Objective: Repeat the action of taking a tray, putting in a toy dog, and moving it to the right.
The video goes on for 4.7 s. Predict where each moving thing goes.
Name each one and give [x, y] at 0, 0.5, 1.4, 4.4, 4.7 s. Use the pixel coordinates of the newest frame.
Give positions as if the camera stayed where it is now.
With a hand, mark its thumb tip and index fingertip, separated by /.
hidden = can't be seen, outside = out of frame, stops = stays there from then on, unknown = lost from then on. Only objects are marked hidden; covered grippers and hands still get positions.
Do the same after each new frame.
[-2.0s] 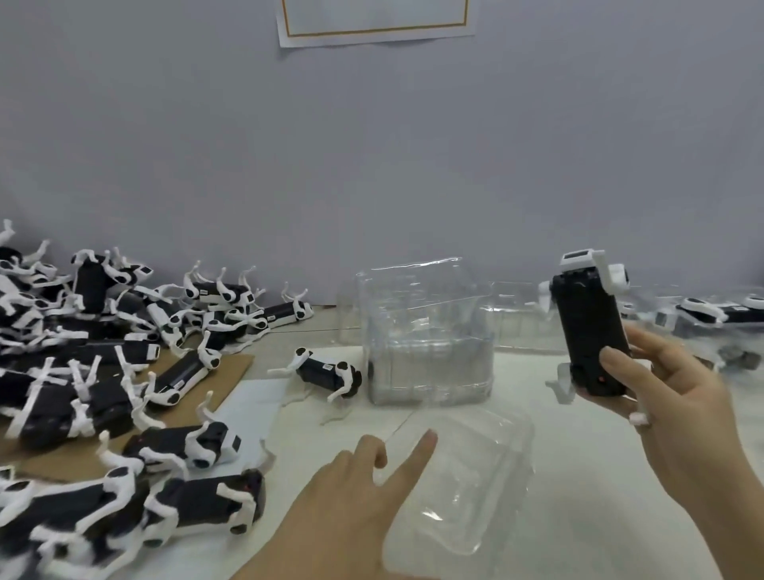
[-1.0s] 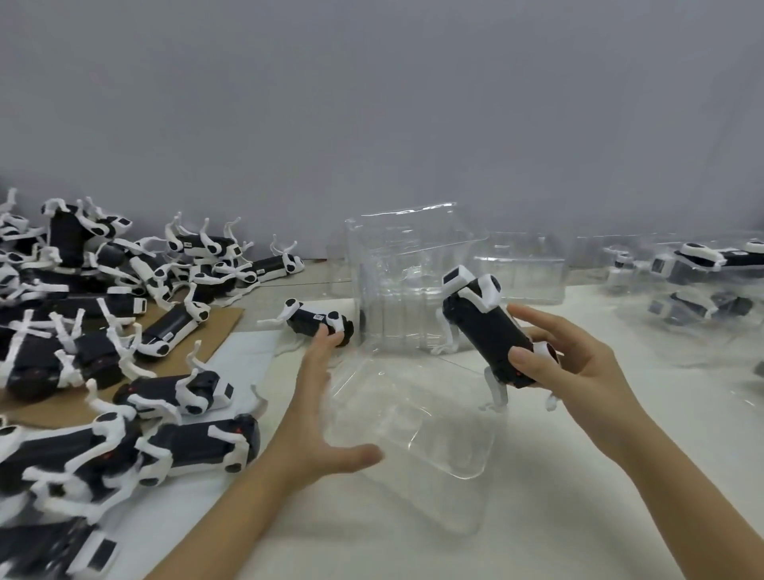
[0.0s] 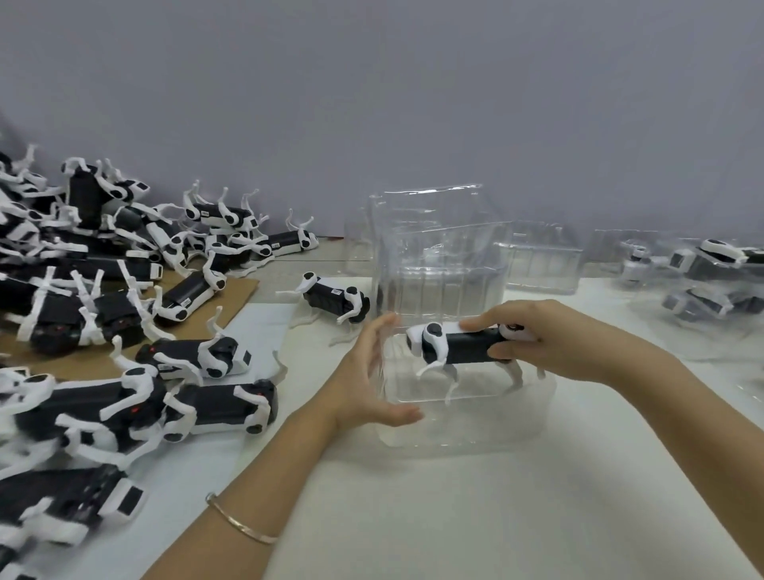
black and white toy dog: [466, 346] [453, 362] [463, 305] outside outside
clear plastic tray: [466, 389] [462, 389] [464, 319] outside outside
left hand: [426, 419]/[401, 323] [423, 415]/[405, 313] [436, 307]/[387, 240] outside outside
right hand: [485, 343]/[459, 329] [463, 363]/[440, 335] [498, 309]/[538, 251] outside outside

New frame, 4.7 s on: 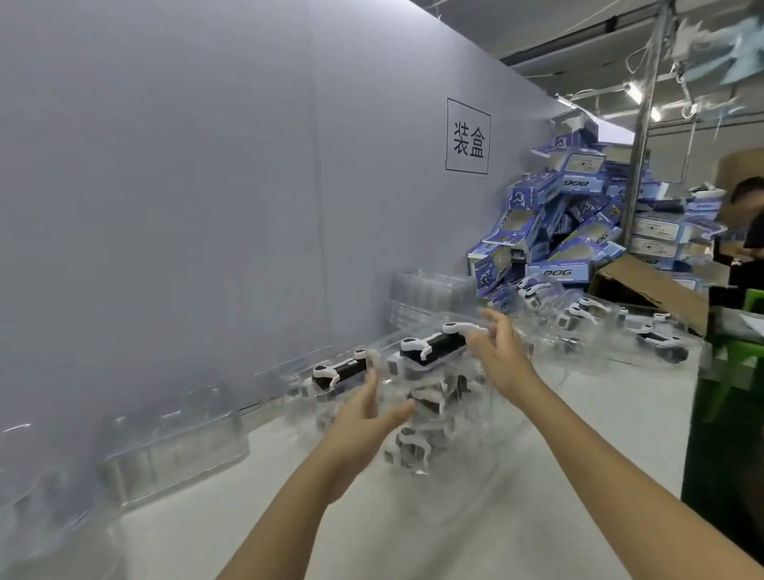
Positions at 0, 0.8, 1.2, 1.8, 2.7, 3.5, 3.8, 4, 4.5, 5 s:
black and white toy dog: [436, 347] [445, 333] [445, 333] hidden hidden hidden hidden hidden hidden hidden
clear plastic tray: [436, 361] [450, 338] [450, 338] hidden hidden hidden hidden hidden hidden hidden
stack of clear plastic trays: [50, 544] [50, 544] [50, 544] [50, 544] outside outside outside outside outside outside
clear plastic tray: outside outside outside outside [155, 438] outside stops
left hand: [419, 401]/[379, 360] [456, 361]/[457, 391] [354, 459]/[346, 443] outside outside outside outside outside outside outside
right hand: [464, 327]/[480, 307] [488, 425]/[511, 391] [469, 447]/[488, 397] outside [221, 426]/[223, 422] outside outside outside outside outside

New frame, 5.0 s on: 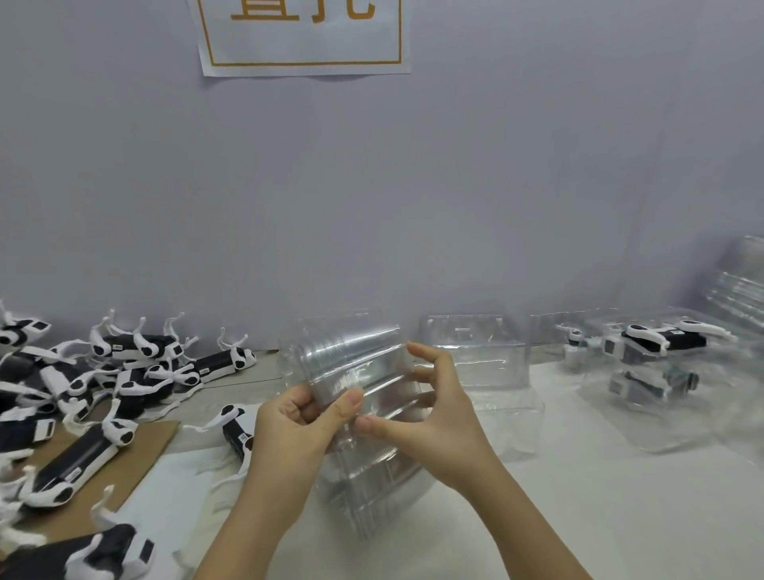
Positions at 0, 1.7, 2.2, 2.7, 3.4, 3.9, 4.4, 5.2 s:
stack of clear plastic trays: [361, 425] hidden [347, 433] [377, 431] stops
clear plastic tray: hidden hidden [557, 330] [529, 366] [445, 517] outside outside outside
black and white toy dog: [240, 435] [240, 435] [240, 435] [240, 435] [240, 435] hidden hidden [580, 481]

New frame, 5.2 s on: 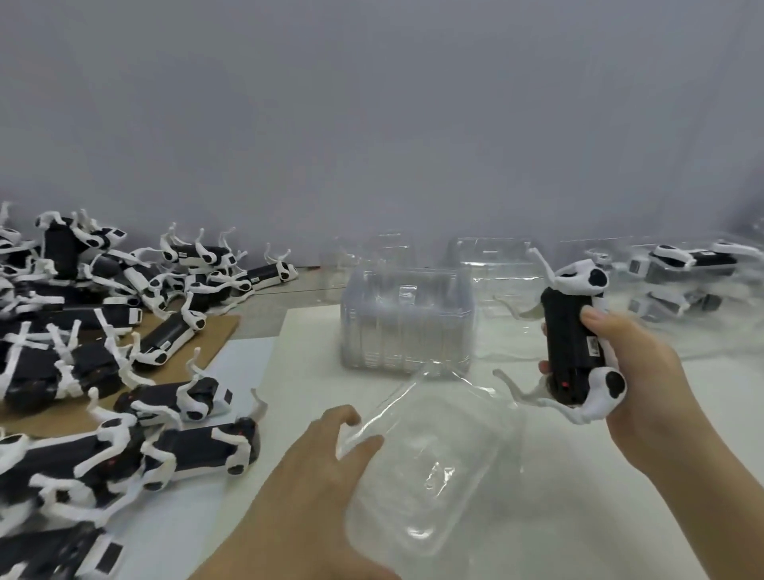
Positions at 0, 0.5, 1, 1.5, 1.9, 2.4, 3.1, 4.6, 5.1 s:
clear plastic tray: [432, 466] [445, 460] [442, 447] [442, 447] [439, 444] [442, 390] [443, 390] hidden [496, 373]
black and white toy dog: [575, 341] [530, 348] [438, 398] [431, 417] [436, 418] [442, 380] [446, 379] hidden [499, 362]
left hand: [416, 519]/[399, 418] [419, 554]/[405, 399] [416, 507]/[354, 363] [410, 517]/[370, 376] [392, 507]/[341, 375] [413, 385]/[358, 319] [433, 409]/[370, 301] unknown
right hand: [570, 324]/[556, 323] [532, 338]/[516, 304] [434, 415]/[412, 376] [426, 431]/[405, 386] [466, 372]/[479, 314] [486, 387]/[508, 311] [491, 385]/[507, 327] unknown

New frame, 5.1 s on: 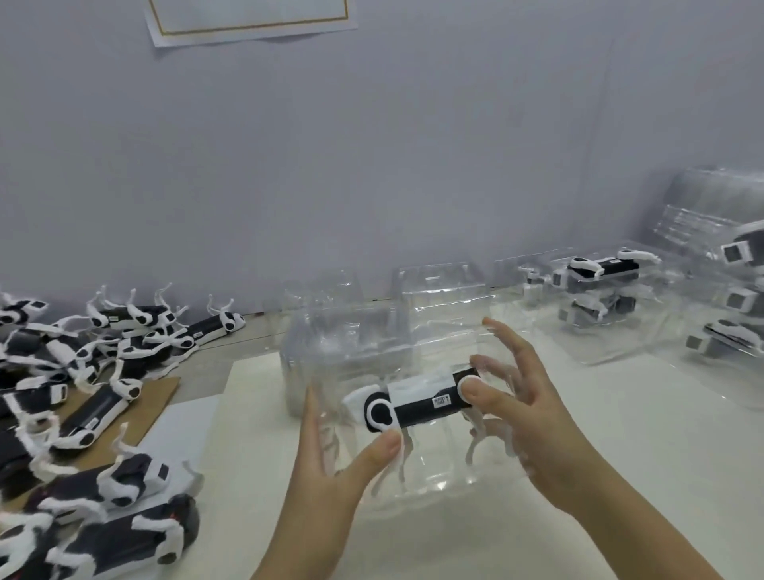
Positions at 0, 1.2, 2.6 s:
clear plastic tray: [415, 413] [710, 362] hidden
black and white toy dog: [418, 401] [704, 347] hidden
left hand: [408, 452]/[314, 359] [715, 348]/[605, 346] [316, 342]/[326, 355]
right hand: [468, 396]/[480, 320] outside [331, 341]/[350, 339]

